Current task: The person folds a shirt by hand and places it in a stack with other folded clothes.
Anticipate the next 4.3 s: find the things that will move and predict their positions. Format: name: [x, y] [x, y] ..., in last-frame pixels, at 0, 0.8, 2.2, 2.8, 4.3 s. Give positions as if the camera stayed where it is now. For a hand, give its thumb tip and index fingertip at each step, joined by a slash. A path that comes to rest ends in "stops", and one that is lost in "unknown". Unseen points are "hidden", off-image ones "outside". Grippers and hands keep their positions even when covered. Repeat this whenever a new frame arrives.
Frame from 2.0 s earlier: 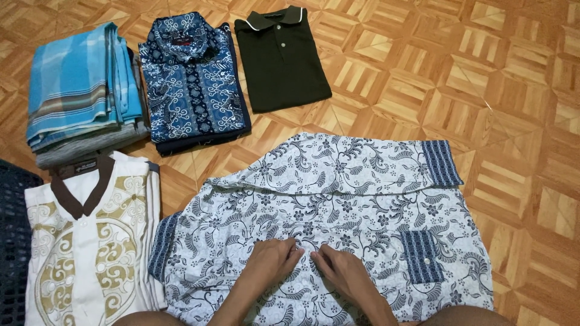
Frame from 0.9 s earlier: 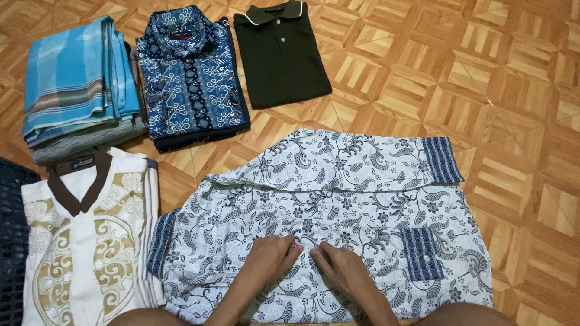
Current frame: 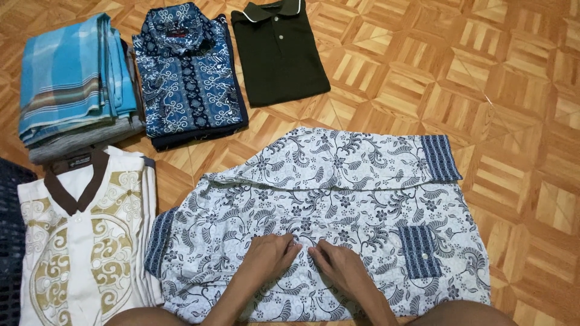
white and blue floral batik shirt: [319, 227] [317, 226] [319, 225] [316, 225] [254, 314]
left hand: [300, 245]/[288, 254] [299, 243]/[287, 251] [302, 253]/[290, 256] [301, 246]/[293, 254] [245, 194]/[274, 200]
right hand: [311, 253]/[318, 259] [309, 252]/[316, 258] [313, 248]/[315, 249] [389, 214]/[395, 201] outside

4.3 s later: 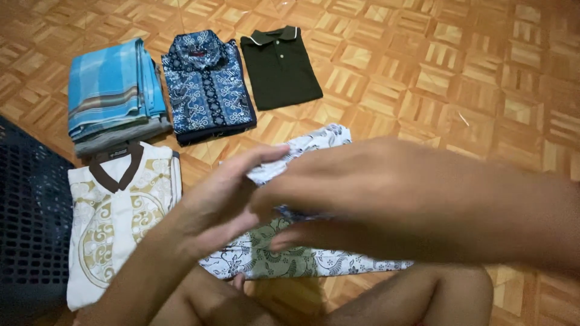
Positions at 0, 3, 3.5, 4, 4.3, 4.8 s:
white and blue floral batik shirt: [304, 217] [326, 254] [329, 244] [330, 247] [328, 242] [325, 242]
left hand: [289, 150]/[305, 162] [213, 240]/[238, 290] [228, 202]/[218, 214] [266, 199]/[271, 212] [274, 213]/[259, 240] [267, 236]/[261, 237]

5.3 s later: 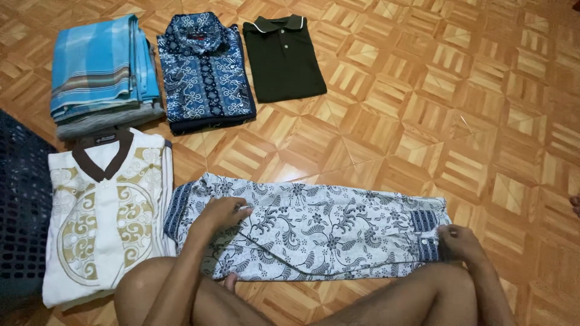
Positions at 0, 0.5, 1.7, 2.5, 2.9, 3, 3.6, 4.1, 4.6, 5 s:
white and blue floral batik shirt: [308, 230] [306, 231] [303, 234] [359, 225] [305, 224] [302, 225] [296, 228] [299, 227] [305, 229] [309, 228]
left hand: [253, 211]/[249, 207] [250, 215]/[244, 214] [246, 207]/[242, 208] [238, 190]/[241, 191] [235, 177]/[266, 197] [255, 190]/[261, 201] [284, 218]/[279, 206] [260, 250]/[254, 249] [254, 198]/[246, 182] [261, 256]/[255, 258]
right hand: [439, 224]/[442, 231] [406, 211]/[417, 206] [423, 216]/[431, 237] [470, 191]/[485, 185] [262, 244]/[269, 213] [240, 262]/[246, 229] [357, 220]/[364, 218] [356, 221]/[365, 221] [360, 252]/[370, 250] [370, 213]/[388, 192]

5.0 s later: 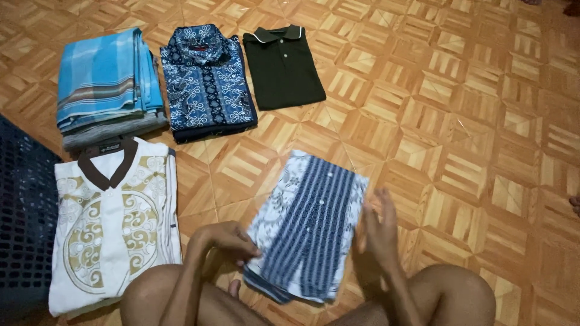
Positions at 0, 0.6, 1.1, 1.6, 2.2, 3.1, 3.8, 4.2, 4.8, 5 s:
white and blue floral batik shirt: [306, 226] [304, 238] stops
left hand: [260, 253]/[254, 255] [267, 254]/[261, 253] [308, 248]/[305, 242] [306, 246]/[305, 248] [304, 245]/[306, 243] stops
right hand: [365, 211]/[383, 191] [320, 265]/[322, 245] [314, 251]/[317, 247] [316, 250]/[317, 245] [312, 253]/[313, 245] [314, 245]/[312, 242] [309, 248]/[310, 247] stops

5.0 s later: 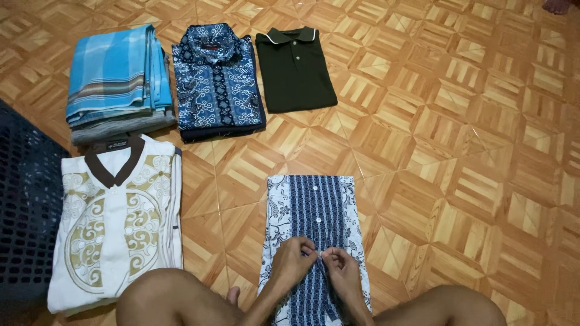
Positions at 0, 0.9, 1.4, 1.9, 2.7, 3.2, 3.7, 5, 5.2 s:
white and blue floral batik shirt: [314, 249] [315, 246] [332, 157] [313, 222] [316, 225] [315, 257] [312, 262] [306, 276] [308, 276]
left hand: [319, 253]/[315, 248] [282, 197]/[261, 194] [294, 131]/[286, 118] [251, 248]/[258, 244] [273, 236]/[268, 250] [280, 263]/[263, 280] [265, 210]/[267, 217] [274, 234]/[278, 213] [287, 235]/[302, 221]
right hand: [323, 254]/[322, 254] [356, 196]/[361, 195] [386, 142]/[394, 133] [365, 272]/[362, 264] [355, 256]/[357, 261] [355, 272]/[351, 279] [356, 219]/[360, 220] [331, 218]/[340, 216] [328, 218]/[341, 222]

